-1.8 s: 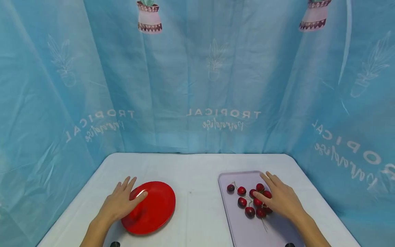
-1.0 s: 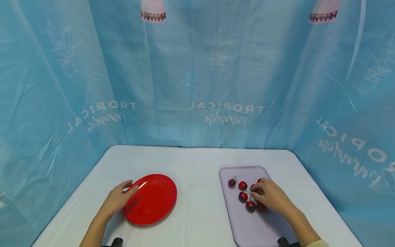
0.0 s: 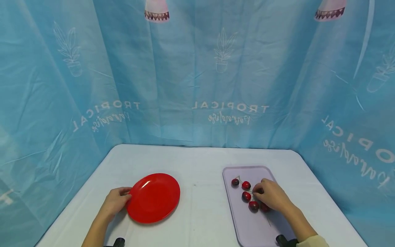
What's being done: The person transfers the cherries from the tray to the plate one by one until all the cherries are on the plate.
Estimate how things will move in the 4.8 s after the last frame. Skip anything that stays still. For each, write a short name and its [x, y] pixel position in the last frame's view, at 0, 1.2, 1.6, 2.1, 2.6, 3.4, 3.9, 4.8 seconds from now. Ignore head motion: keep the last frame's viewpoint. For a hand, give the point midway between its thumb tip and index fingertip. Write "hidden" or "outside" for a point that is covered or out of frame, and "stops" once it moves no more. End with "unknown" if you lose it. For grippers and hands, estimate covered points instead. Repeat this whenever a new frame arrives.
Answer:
pair of cherries joined by stems: [250, 201] [244, 199] [242, 193] [235, 190] [224, 184] [211, 185] [205, 188] [190, 186]
right hand: [255, 195] [252, 190] [252, 187] [245, 185] [235, 181] [220, 181] [213, 183] [198, 182]

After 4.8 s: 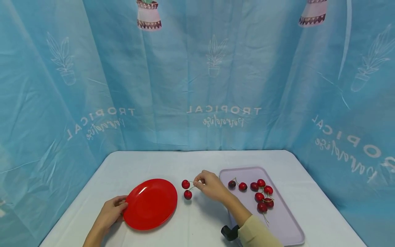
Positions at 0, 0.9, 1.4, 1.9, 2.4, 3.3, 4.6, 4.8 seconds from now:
pair of cherries joined by stems: [187, 189] [171, 193] [162, 196] [151, 202] [148, 211] stops
right hand: [195, 184] [179, 187] [169, 190] [158, 196] [158, 202] [166, 200] [186, 196] [189, 194]

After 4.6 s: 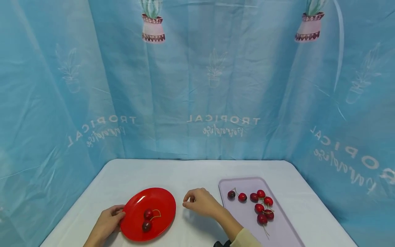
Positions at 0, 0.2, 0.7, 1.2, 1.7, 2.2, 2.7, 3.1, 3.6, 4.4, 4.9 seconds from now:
right hand: [185, 205] [188, 203] [198, 196] [208, 190] [219, 183] [226, 181] [235, 185] [237, 189] [239, 193] [235, 191] [233, 187]

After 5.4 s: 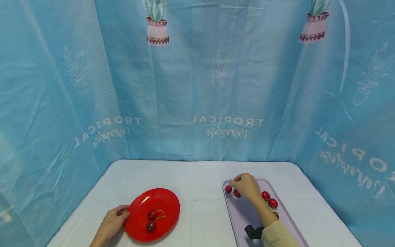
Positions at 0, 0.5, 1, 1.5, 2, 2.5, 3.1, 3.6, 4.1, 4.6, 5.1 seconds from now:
pair of cherries joined by stems: [233, 191] [228, 190] [222, 189] [213, 190] [204, 193] [198, 195] [189, 197] [179, 200] [170, 206] [163, 214] [165, 212]
right hand: [233, 184] [228, 183] [223, 182] [216, 183] [205, 185] [199, 187] [192, 189] [182, 192] [171, 198] [165, 207] [169, 207]

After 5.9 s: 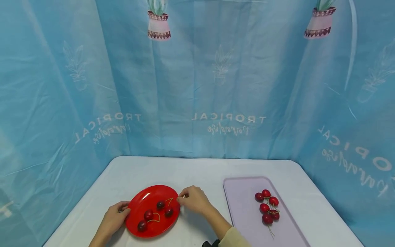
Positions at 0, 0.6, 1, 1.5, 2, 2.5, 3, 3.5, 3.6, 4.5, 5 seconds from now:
right hand: [179, 200] [188, 196] [194, 195] [202, 194] [210, 193] [215, 193] [218, 193] [225, 191] [228, 190] [242, 189] [249, 190]

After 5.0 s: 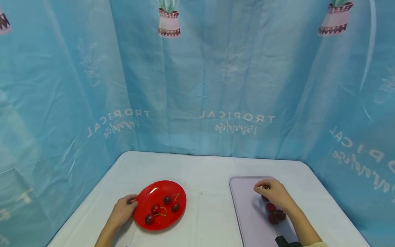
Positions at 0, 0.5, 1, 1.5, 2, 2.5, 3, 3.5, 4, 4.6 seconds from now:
single dark red cherry: [265, 197] [265, 197] [265, 197] [265, 197] [265, 195] [261, 193] [252, 191] [244, 194] [235, 193] [227, 192]
right hand: [255, 189] [263, 188] [275, 187] [279, 194] [279, 197] [274, 194] [265, 191] [256, 192] [247, 192] [239, 190]

